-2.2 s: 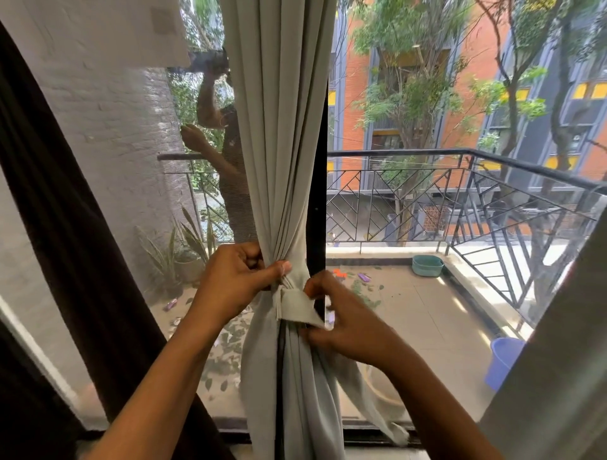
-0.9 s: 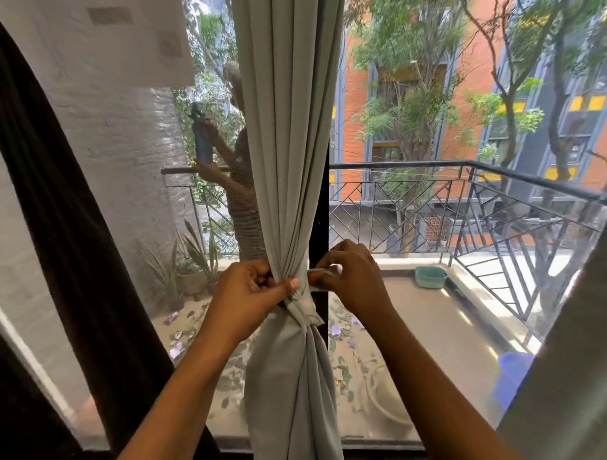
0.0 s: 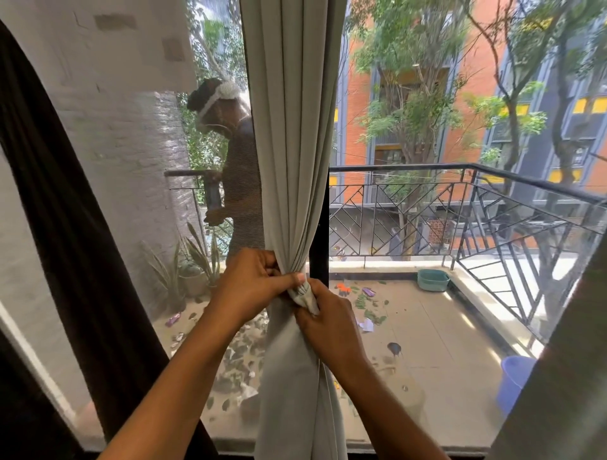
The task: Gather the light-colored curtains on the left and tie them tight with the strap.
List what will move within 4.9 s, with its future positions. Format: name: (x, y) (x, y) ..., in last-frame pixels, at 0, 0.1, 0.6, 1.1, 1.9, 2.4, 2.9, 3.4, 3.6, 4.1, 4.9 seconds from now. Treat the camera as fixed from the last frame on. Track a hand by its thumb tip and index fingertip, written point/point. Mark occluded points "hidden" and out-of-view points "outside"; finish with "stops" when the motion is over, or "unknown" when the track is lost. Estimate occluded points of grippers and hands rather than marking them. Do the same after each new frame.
light gray fabric strap: (305, 298) (305, 299) (293, 308) (325, 303) (272, 324) (280, 310) (285, 298) (295, 281) (289, 282) (287, 285) (294, 274)
left hand: (306, 276)/(301, 271) (307, 276)/(299, 272) (289, 281)/(292, 268) (307, 279)/(304, 272) (282, 270)/(281, 255) (271, 294)/(269, 281) (281, 285)/(276, 269) (284, 291)/(270, 277) (304, 315)/(263, 270) (290, 316)/(284, 309) (285, 320)/(294, 309)
right hand: (296, 303)/(291, 279) (293, 302)/(295, 280) (303, 301)/(297, 285) (342, 283)/(343, 284) (281, 298)/(281, 278) (288, 290)/(303, 269) (295, 294)/(306, 283) (305, 283)/(301, 290) (296, 281)/(299, 292) (292, 284)/(308, 296) (315, 255)/(324, 239)

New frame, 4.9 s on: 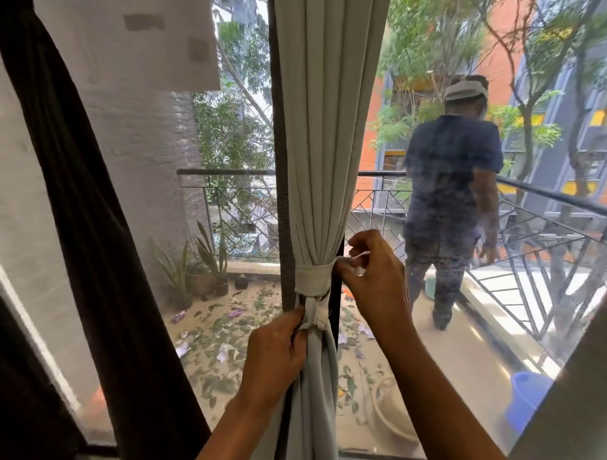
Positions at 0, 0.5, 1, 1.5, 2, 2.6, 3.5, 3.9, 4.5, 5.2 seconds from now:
light gray pleated curtain: (318, 228) (315, 223) (328, 222) (332, 218) (328, 222) (324, 219) (316, 216) (314, 219) (308, 224) (306, 225)
light gray fabric strap: (315, 280) (313, 276) (321, 279) (324, 276) (315, 274) (322, 273) (334, 270) (326, 274) (322, 282) (325, 286)
left hand: (303, 327)/(313, 315) (310, 326)/(314, 325) (273, 256)/(263, 230) (292, 250)/(287, 251) (295, 268)/(314, 268) (325, 240)/(304, 211) (328, 279)/(328, 256) (322, 275)/(319, 267) (325, 276)/(338, 265) (325, 281)/(329, 271)
right hand: (337, 262)/(347, 245) (309, 279)/(324, 252) (330, 269)/(335, 255) (335, 266)/(350, 248) (297, 301)/(310, 278) (319, 281)/(322, 291) (336, 278)/(331, 273) (331, 284)/(335, 287) (323, 291)/(324, 295) (329, 284)/(332, 289)

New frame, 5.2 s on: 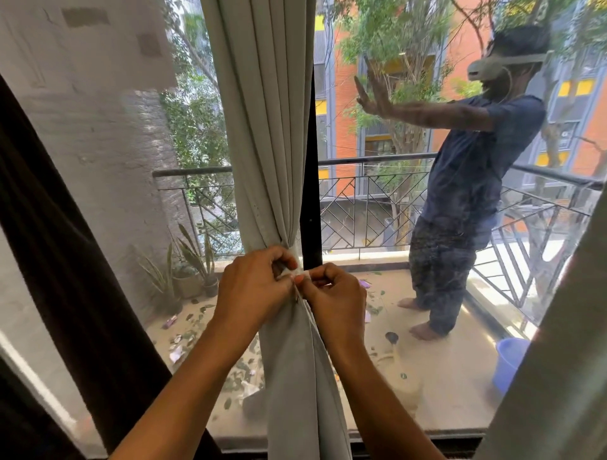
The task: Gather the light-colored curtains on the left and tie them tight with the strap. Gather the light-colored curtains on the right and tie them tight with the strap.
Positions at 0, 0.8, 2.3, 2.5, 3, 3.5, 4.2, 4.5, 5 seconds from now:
light gray pleated curtain: (269, 218) (282, 219) (288, 220) (289, 221) (289, 225) (284, 231) hidden hidden hidden
light gray fabric strap: (294, 277) (302, 264) (302, 264) (299, 265) (294, 267) (287, 276) (300, 277) hidden hidden
light gray eyelet curtain: (560, 365) (560, 365) (560, 365) (560, 365) (560, 365) (560, 365) (560, 365) (560, 365) outside
left hand: (293, 273)/(297, 262) (302, 276)/(303, 270) (296, 278)/(292, 275) (299, 282)/(295, 271) (301, 272)/(286, 257) (296, 284)/(287, 270) (401, 257)/(402, 237) outside outside
right hand: (298, 274)/(301, 280) (309, 273)/(313, 275) (290, 291)/(302, 273) (293, 288)/(301, 279) (296, 282)/(304, 292) (293, 293)/(297, 291) (454, 279)/(452, 262) outside outside

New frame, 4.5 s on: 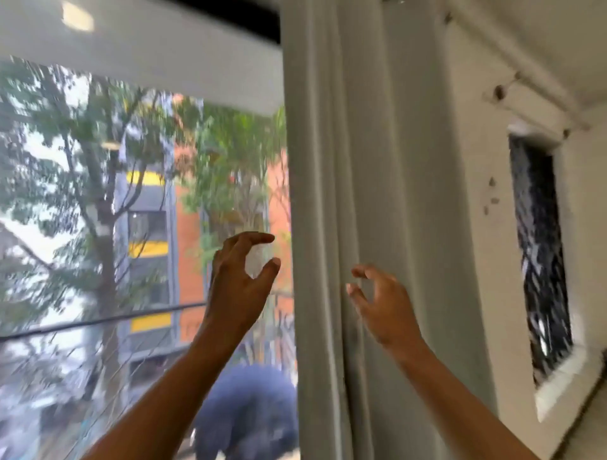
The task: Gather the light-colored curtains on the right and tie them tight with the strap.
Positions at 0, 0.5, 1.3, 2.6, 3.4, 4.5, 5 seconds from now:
light gray eyelet curtain: (379, 232) (389, 154) (343, 135) (387, 128) (323, 98) (351, 133) (356, 147)
left hand: (278, 260)/(276, 237) (351, 81)/(331, 43) (314, 30)/(300, 36) (395, 44)/(392, 31) (303, 14)/(304, 8) (348, 99)/(322, 92) (352, 115)/(357, 106)
right hand: (348, 283)/(350, 270) (396, 146)/(413, 130) (357, 53)/(355, 47) (406, 83)/(407, 75) (333, 7)/outside (361, 107)/(346, 111) (347, 134)/(341, 112)

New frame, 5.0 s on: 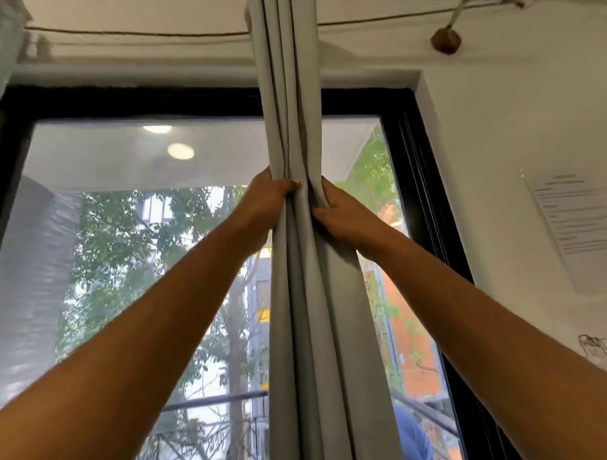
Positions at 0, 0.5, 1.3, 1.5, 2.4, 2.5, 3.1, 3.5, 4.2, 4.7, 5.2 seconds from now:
light gray eyelet curtain: (303, 232) (315, 378) outside outside outside outside outside outside outside outside outside
left hand: (295, 185)/(303, 170) outside/(317, 458) outside outside outside outside outside outside outside outside outside
right hand: (307, 212)/(301, 182) outside/(359, 388) outside outside outside outside outside outside outside outside outside

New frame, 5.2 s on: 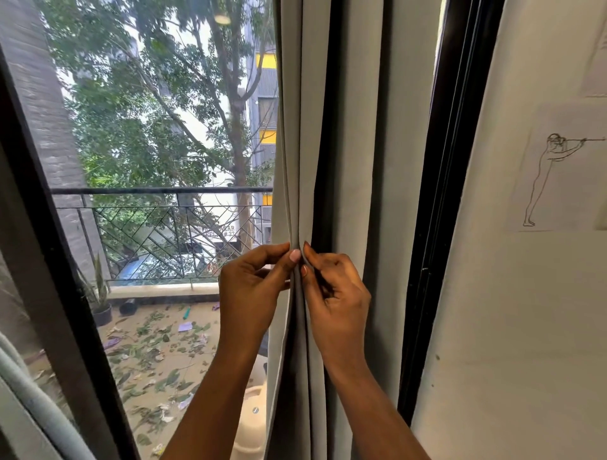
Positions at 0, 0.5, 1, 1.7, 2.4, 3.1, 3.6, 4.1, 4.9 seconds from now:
light gray eyelet curtain: (340, 232) (341, 226) (335, 219) (348, 228) (344, 235) (327, 230) (325, 236) (321, 239) (323, 233)
left hand: (295, 253)/(295, 246) (296, 234)/(289, 231) (280, 238)/(279, 236) (318, 259)/(317, 253) (306, 255)/(302, 248) (312, 257)/(308, 250) (315, 262)/(315, 257) (325, 261)/(310, 250) (296, 262)/(297, 257)
right hand: (304, 266)/(308, 239) (295, 269)/(291, 248) (327, 239)/(332, 218) (324, 269)/(328, 252) (316, 277)/(309, 258) (352, 254)/(358, 239) (328, 275)/(324, 263) (321, 276)/(312, 261) (353, 249)/(359, 232)

